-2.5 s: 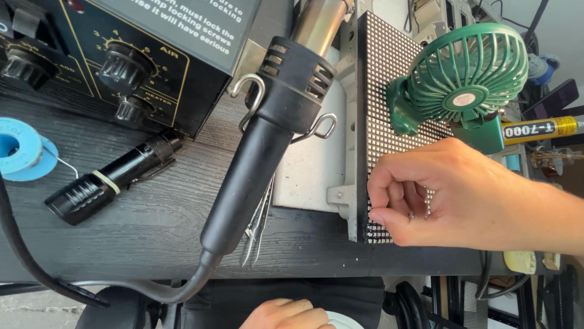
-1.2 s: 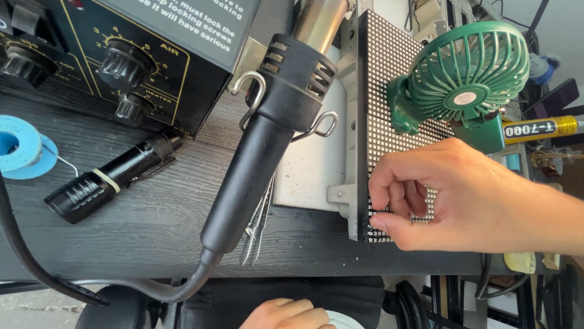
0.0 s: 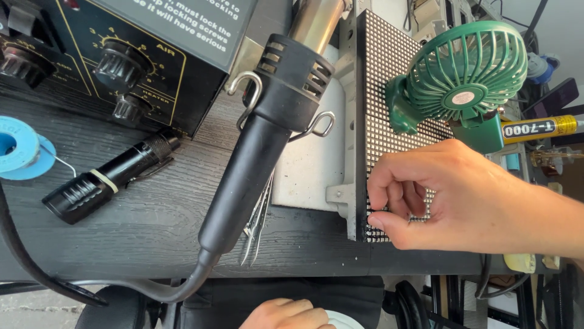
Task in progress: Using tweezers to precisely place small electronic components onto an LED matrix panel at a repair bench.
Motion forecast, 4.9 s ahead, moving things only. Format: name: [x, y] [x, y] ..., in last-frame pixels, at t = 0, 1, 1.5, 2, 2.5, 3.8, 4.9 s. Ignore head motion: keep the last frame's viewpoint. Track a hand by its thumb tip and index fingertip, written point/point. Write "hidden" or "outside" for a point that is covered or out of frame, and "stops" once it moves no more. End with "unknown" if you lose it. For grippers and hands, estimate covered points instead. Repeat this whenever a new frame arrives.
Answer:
curved-tip metal tweezers: [260, 214] [260, 214] [260, 214] [260, 214] [260, 214] [368, 307] [333, 207]
left hand: [318, 314]/outside [317, 312]/outside [318, 315]/outside [324, 321]/outside [332, 289]/[310, 285] [469, 295]/[464, 277] [400, 197]/[392, 189]
right hand: [377, 225]/[387, 219] [377, 229]/[386, 218] [378, 227]/[387, 218] [457, 203]/[426, 229] outside outside/[533, 318] [434, 262]/[417, 243]

